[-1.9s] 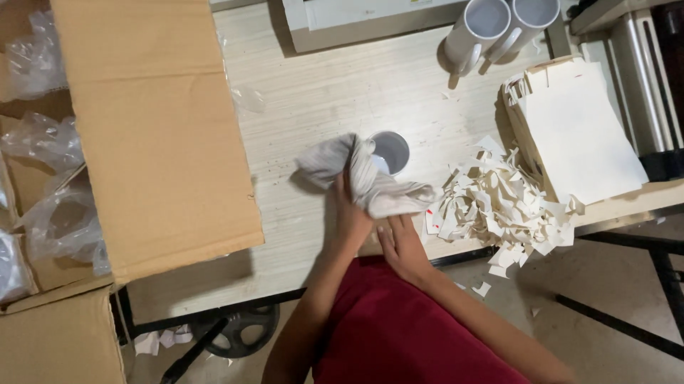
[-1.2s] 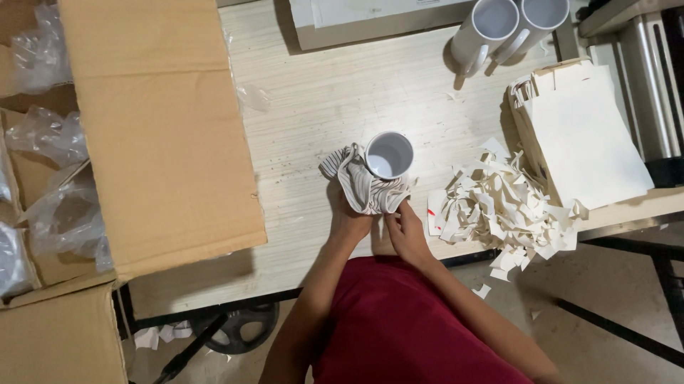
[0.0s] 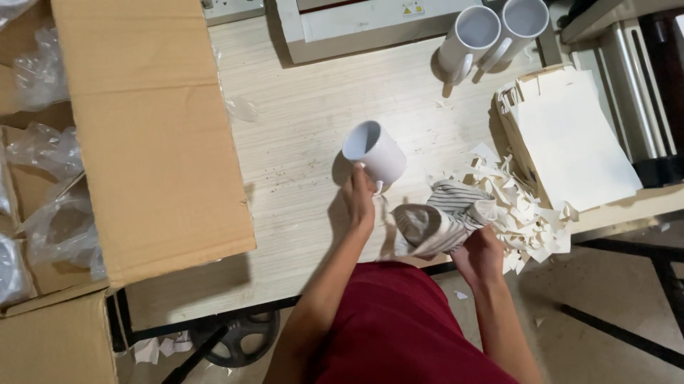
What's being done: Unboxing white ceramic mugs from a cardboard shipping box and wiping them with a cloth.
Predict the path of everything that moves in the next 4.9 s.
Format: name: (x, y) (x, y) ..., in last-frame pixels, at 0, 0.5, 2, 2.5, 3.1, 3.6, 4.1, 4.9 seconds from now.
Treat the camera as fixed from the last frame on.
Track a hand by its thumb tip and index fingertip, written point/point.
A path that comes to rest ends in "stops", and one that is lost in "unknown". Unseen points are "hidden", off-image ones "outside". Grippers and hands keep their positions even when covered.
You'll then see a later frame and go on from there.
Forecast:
white ceramic mug: (374, 154) (390, 150) (371, 146) (348, 143) (347, 144) (369, 158) (372, 153) (365, 149)
striped cloth: (444, 219) (422, 118) (376, 161) (379, 157) (377, 160) (382, 162) (393, 171) (389, 173)
left hand: (356, 166)/(366, 183) (357, 162)/(356, 186) (343, 164)/(345, 189) (317, 162)/(321, 190) (315, 165)/(318, 193) (343, 174)/(353, 194) (345, 172)/(345, 197) (335, 170)/(335, 196)
right hand: (480, 215)/(462, 199) (420, 154)/(420, 121) (374, 161)/(372, 126) (375, 192)/(379, 161) (373, 190)/(379, 155) (367, 190)/(366, 165) (386, 193)/(389, 165) (388, 200)/(394, 166)

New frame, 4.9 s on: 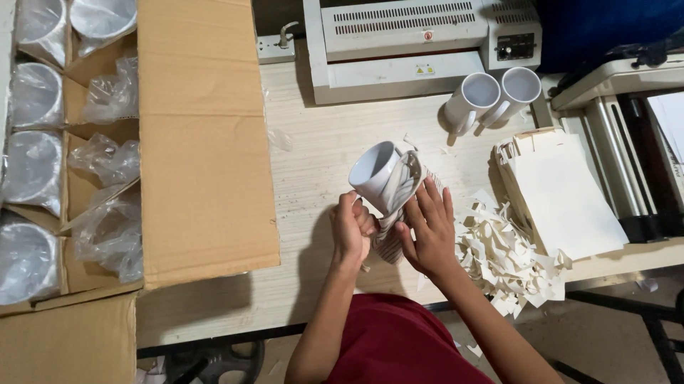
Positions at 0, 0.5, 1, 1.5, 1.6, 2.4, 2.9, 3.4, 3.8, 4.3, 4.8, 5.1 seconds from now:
white ceramic mug: (379, 176) (366, 171) (364, 165) (370, 172) (374, 174) (383, 186) (359, 214) (371, 215) (373, 210) (382, 220) (384, 184) (367, 189)
striped cloth: (402, 197) (384, 188) (387, 191) (389, 231) (396, 238) (410, 216) (394, 229) (407, 215) (403, 210) (415, 253) (407, 211) (385, 205)
left hand: (351, 193)/(350, 216) (343, 188)/(342, 212) (335, 185)/(333, 211) (339, 191)/(336, 218) (339, 192)/(336, 216) (340, 190)/(356, 201) (338, 168)/(350, 182) (341, 174)/(342, 202) (339, 175)/(341, 201) (342, 164)/(358, 180) (390, 203)/(369, 169) (334, 183)/(368, 171)
right hand: (400, 222)/(407, 192) (386, 198)/(389, 171) (397, 199)/(401, 173) (417, 161)/(397, 151) (414, 161)/(395, 159) (429, 175)/(399, 171) (394, 200)/(378, 187) (402, 197)/(389, 178) (404, 194)/(394, 177) (387, 208)/(381, 212) (410, 199)/(415, 179) (385, 223)/(394, 189)

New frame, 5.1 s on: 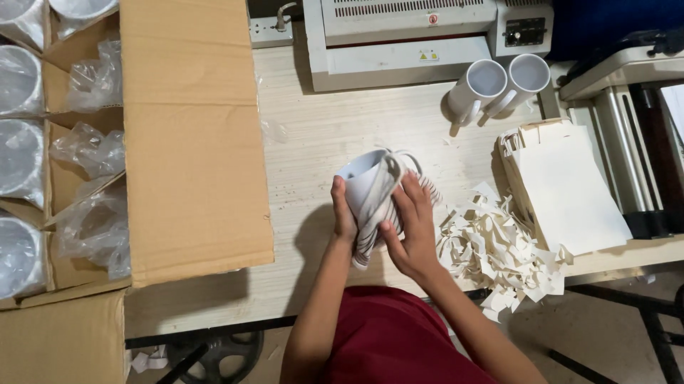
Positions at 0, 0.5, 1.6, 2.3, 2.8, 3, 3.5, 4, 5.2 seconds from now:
white ceramic mug: (367, 185) (355, 197) (365, 212) (368, 224) (363, 209) (362, 210) (358, 226) (361, 197) (466, 61)
striped cloth: (385, 203) (376, 206) (399, 208) (406, 218) (401, 217) (406, 223) (394, 226) (392, 237) (421, 167)
left hand: (333, 178)/(368, 166) (311, 183)/(357, 170) (327, 190)/(378, 181) (332, 201)/(369, 191) (312, 199)/(352, 185) (311, 197)/(349, 183) (332, 211)/(359, 197) (320, 190)/(349, 176) (332, 196)/(337, 196)
right hand: (385, 221)/(395, 186) (367, 238)/(386, 189) (413, 218)/(407, 178) (407, 194)/(414, 201) (417, 198)/(394, 197) (426, 201)/(408, 204) (399, 202)/(384, 210) (406, 204)/(382, 204) (448, 118)/(446, 116)

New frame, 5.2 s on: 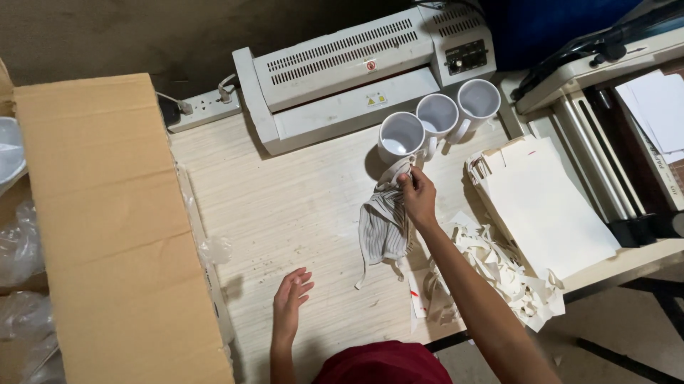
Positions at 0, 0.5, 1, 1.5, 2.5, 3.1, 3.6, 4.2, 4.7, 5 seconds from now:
white ceramic mug: (401, 140) (361, 163) stops
striped cloth: (385, 222) (385, 218) (384, 221) (345, 265) (323, 308) stops
white mug in clear plastic bag: (7, 151) (7, 151) (7, 151) (7, 151) (7, 151) (7, 151) (7, 151) (7, 151) outside outside
left hand: (295, 278)/(303, 269) (296, 279)/(303, 271) (298, 281)/(305, 272) (349, 286)/(342, 266) outside outside outside outside outside outside
right hand: (401, 174)/(399, 169) (402, 170)/(401, 166) (403, 178)/(406, 173) (359, 272)/(347, 262) (345, 299)/(338, 286) stops

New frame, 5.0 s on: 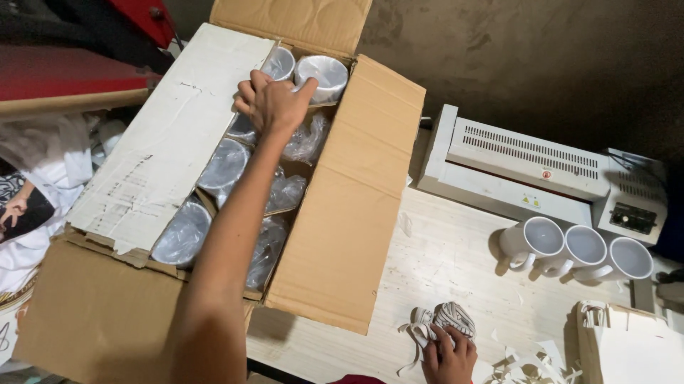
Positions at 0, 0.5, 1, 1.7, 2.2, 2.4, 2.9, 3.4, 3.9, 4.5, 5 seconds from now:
white mug in clear plastic bag: (321, 79) (325, 66) (319, 52) (326, 56) (368, 79) (409, 105) (474, 220) (478, 255) (470, 267) (437, 280) (441, 298)
left hand: (315, 84)/(298, 93) (313, 59)/(293, 72) (301, 45)/(291, 63) (300, 42)/(288, 58) (340, 61)/(336, 68) (382, 79)/(361, 99) (463, 193)/(426, 183) (475, 235)/(444, 221) (440, 285)/(412, 222) (424, 342)/(410, 301) (412, 335)/(402, 299)
right hand: (431, 343)/(434, 327) (433, 343)/(435, 326) (433, 341)/(435, 324) (434, 342)/(436, 324) (433, 340)/(435, 323) (433, 341)/(435, 324) (450, 307)/(467, 286) (527, 288)/(469, 243) (501, 298)/(459, 256) (458, 293)/(435, 293) (463, 311)/(463, 301)

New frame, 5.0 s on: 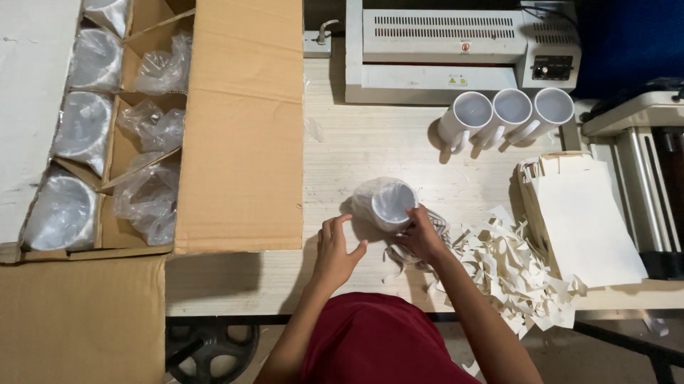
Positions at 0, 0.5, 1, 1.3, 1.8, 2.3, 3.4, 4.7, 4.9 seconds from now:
left hand: (366, 245)/(348, 216) (392, 237)/(367, 180) (393, 227)/(371, 184) (393, 222)/(363, 179) (369, 202)/(361, 196) (364, 202)/(360, 201) (375, 204)/(375, 190) (388, 210)/(382, 192) (388, 207)/(380, 192)
right hand: (409, 208)/(410, 202) (405, 206)/(407, 199) (407, 200)/(403, 195) (401, 195)/(411, 184) (381, 203)/(388, 197) (389, 189)/(394, 185) (397, 200)/(405, 193) (389, 203)/(392, 186) (390, 201)/(392, 184)

